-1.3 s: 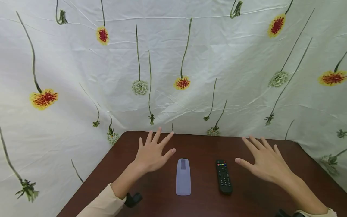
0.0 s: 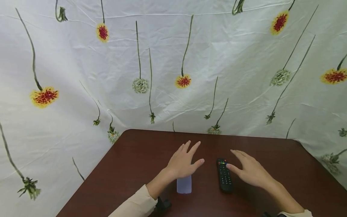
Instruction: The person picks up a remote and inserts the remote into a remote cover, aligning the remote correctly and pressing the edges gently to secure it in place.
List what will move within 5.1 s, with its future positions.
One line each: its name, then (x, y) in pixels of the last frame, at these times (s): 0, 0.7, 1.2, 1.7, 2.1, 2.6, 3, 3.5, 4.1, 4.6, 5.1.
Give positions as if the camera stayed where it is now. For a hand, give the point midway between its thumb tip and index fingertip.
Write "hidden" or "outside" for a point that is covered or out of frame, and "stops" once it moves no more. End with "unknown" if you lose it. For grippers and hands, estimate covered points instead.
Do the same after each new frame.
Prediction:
black remote control: (224, 175) (224, 175) (224, 175) (224, 175) (223, 174) (223, 173) (222, 169) (218, 166) (212, 161) (211, 159) (212, 156)
left hand: (194, 150) (200, 154) (208, 161) (213, 168) (213, 168) (212, 167) (212, 163) (208, 159) (201, 154) (200, 152) (200, 150)
right hand: (222, 156) (221, 160) (219, 162) (219, 169) (219, 169) (218, 168) (217, 165) (214, 161) (207, 155) (206, 152) (206, 150)

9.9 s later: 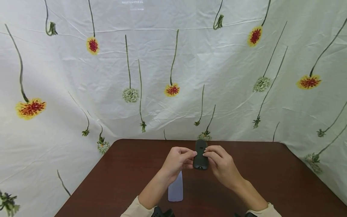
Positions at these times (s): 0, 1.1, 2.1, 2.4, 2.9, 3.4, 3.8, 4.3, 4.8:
black remote control: (201, 154) (200, 152) (202, 151) (202, 151) (203, 150) (202, 149) (199, 148) (192, 146) (186, 150)
left hand: (190, 155) (190, 153) (192, 154) (192, 155) (192, 155) (190, 153) (185, 149) (168, 149) (163, 161)
right hand: (198, 155) (200, 149) (198, 153) (198, 154) (198, 153) (197, 152) (194, 151) (187, 150) (181, 153)

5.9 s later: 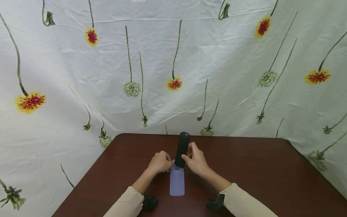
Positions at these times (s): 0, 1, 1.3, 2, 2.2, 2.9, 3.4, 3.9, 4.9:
black remote control: (182, 150) (183, 152) (184, 154) (184, 155) (184, 155) (185, 154) (190, 145) (192, 142) (199, 133)
translucent lavender remote cover: (177, 178) (177, 178) (178, 178) (178, 178) (178, 178) (179, 177) (181, 169) (181, 165) (185, 158)
left hand: (166, 164) (166, 164) (165, 164) (164, 164) (164, 164) (168, 162) (171, 152) (172, 148) (180, 141)
right hand: (177, 152) (175, 154) (175, 153) (174, 156) (175, 156) (177, 155) (181, 147) (182, 146) (189, 138)

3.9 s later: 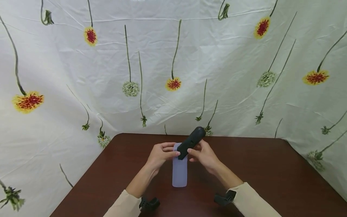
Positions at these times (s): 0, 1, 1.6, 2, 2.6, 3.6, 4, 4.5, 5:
black remote control: (191, 142) (199, 133) (199, 130) (199, 128) (198, 126) (199, 128) (198, 127) (199, 127) (201, 128)
translucent lavender remote cover: (180, 165) (185, 158) (186, 155) (185, 153) (185, 153) (186, 155) (187, 154) (189, 153) (191, 154)
left hand: (172, 148) (179, 141) (179, 137) stops
right hand: (181, 146) (188, 138) (188, 135) (185, 138) (184, 141) (184, 144) (187, 142) (188, 135) (189, 133)

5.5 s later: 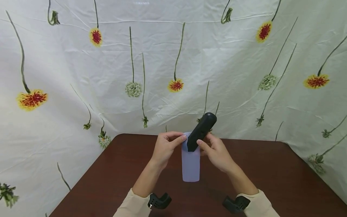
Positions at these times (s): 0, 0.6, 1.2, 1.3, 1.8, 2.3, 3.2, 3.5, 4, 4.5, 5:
black remote control: (201, 132) (201, 132) (200, 132) (199, 133) (195, 134) (196, 133) (191, 129) (190, 128) (190, 129) (193, 130) (195, 133)
right hand: (189, 137) (189, 137) (190, 134) (189, 135) (187, 136) (191, 135) (189, 146) (191, 141) (190, 140) (186, 140) (186, 142)

